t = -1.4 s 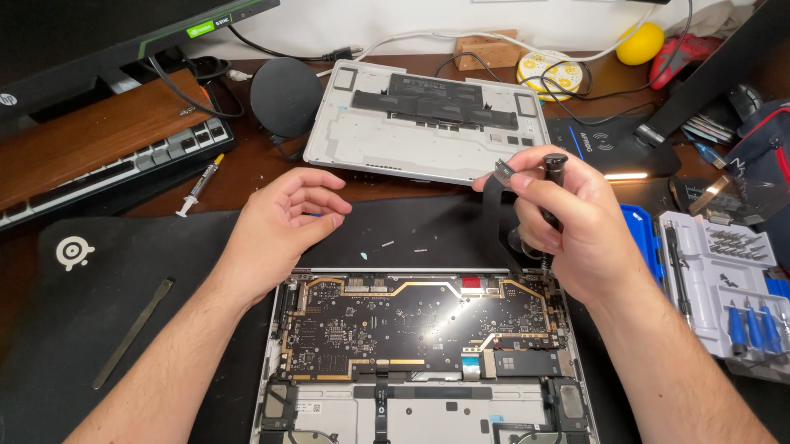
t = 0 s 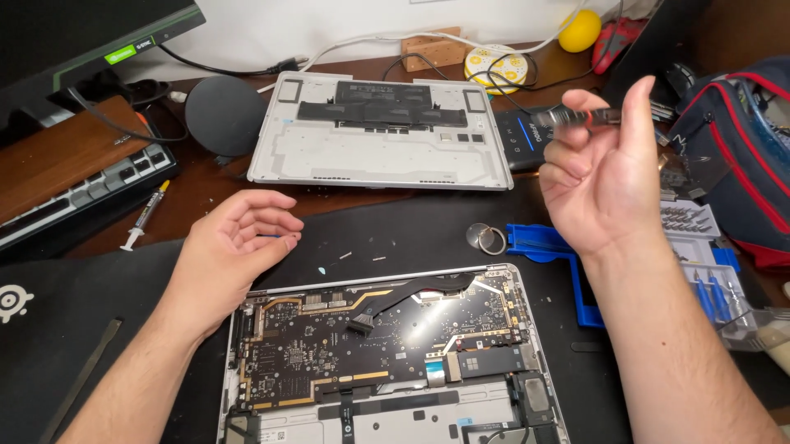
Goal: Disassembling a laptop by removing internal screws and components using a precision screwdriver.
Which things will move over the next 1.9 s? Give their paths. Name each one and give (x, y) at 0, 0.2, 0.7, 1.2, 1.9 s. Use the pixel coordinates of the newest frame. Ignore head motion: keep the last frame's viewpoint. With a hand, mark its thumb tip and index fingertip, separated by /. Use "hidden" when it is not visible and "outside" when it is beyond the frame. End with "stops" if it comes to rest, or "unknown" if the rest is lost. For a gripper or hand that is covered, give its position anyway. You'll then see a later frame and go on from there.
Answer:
black precision screwdriver: (590, 117) (559, 108) (555, 121) (560, 129) (621, 185)
right hand: (647, 80)/(577, 100) (622, 76)/(574, 104) (603, 83)/(570, 117) (600, 86)/(568, 123) (590, 123)/(584, 185)

